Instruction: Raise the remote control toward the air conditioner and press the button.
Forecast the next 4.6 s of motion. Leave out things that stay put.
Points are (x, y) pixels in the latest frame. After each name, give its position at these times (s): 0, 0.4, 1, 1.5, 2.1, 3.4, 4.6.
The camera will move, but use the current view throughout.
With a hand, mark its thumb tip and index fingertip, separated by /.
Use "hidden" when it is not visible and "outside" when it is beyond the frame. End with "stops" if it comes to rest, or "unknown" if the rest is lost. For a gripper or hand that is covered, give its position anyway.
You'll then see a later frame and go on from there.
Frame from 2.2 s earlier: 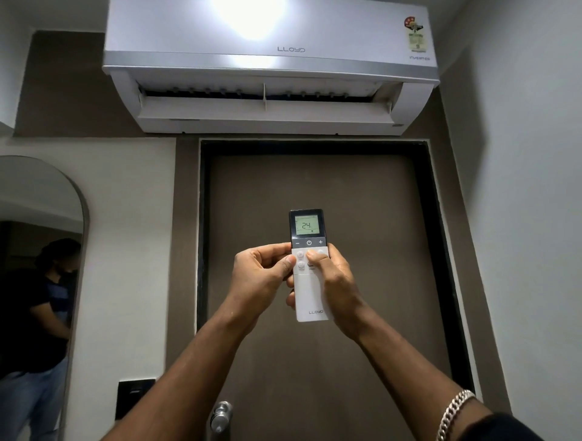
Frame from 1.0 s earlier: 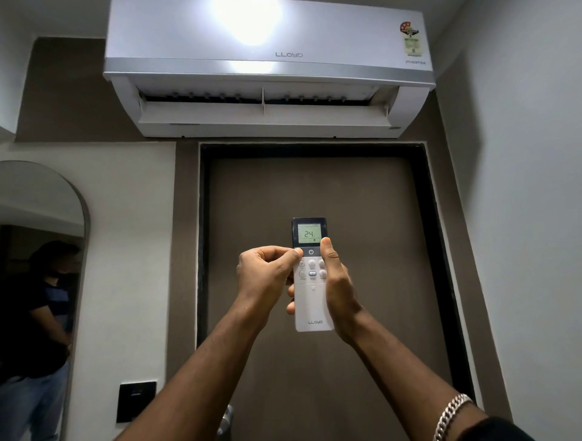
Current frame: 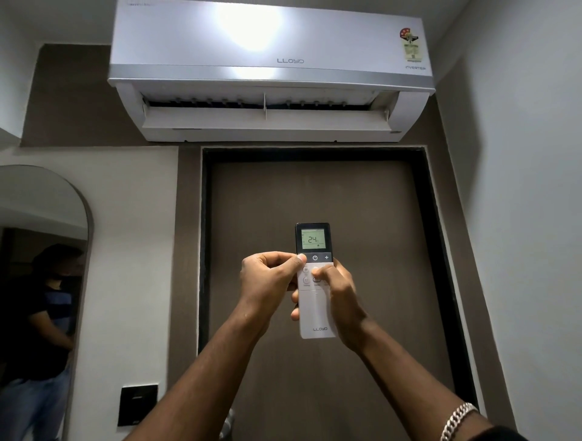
white and black remote control: (316, 280) (319, 278) (322, 279) (323, 277) (322, 280) (317, 281) (387, 380)
left hand: (301, 256)/(301, 264) (303, 254)/(303, 262) (306, 255)/(308, 261) (305, 255)/(309, 257) (304, 258)/(307, 260) (300, 259)/(302, 262) (378, 373)/(379, 374)
right hand: (312, 270)/(301, 261) (314, 267)/(303, 261) (327, 256)/(305, 265) (328, 255)/(305, 263) (327, 259)/(306, 266) (320, 260)/(300, 269) (393, 384)/(386, 379)

